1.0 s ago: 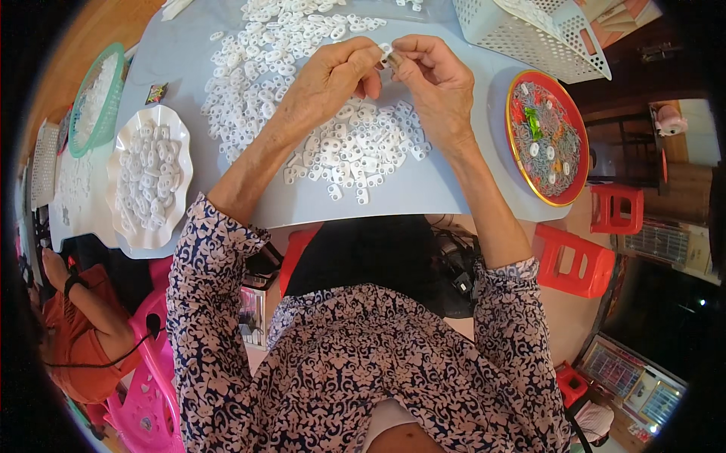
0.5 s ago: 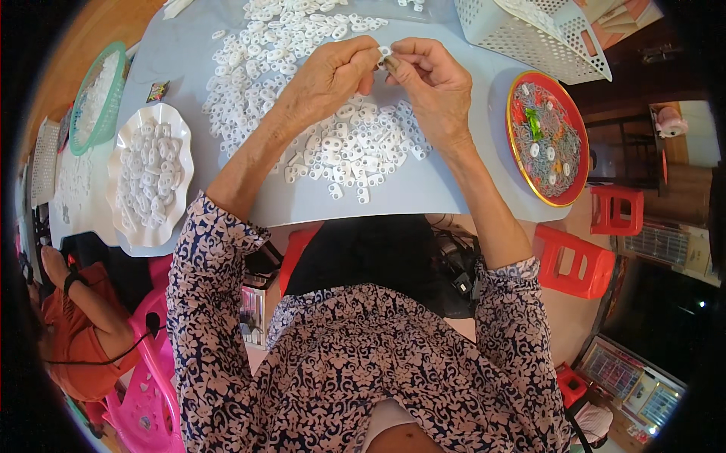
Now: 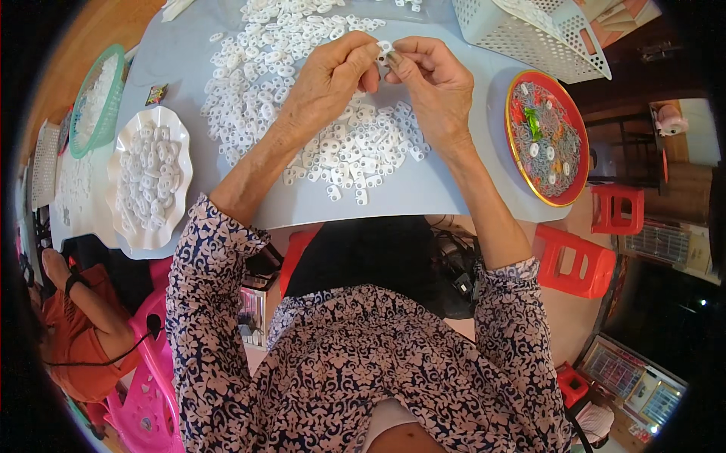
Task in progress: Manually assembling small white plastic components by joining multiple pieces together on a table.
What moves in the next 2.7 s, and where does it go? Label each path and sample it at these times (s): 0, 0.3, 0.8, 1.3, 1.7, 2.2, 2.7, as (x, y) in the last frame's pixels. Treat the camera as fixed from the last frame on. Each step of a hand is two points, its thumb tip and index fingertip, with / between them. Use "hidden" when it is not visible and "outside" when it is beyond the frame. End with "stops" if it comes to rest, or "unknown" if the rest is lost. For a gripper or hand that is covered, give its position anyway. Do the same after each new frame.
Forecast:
small white plastic component: (383, 52) (384, 57) (382, 63) (387, 68) (389, 71) (387, 71) (394, 72)
left hand: (373, 50)/(382, 63) (373, 51)/(378, 69) (371, 54)/(376, 77) (377, 59)/(377, 81) (381, 63)/(380, 84) stops
right hand: (395, 57)/(394, 47) (396, 61)/(395, 48) (377, 79)/(381, 52) (380, 78)/(390, 62) (382, 79)/(392, 67) (379, 84)/(394, 68) (387, 80)/(398, 70)

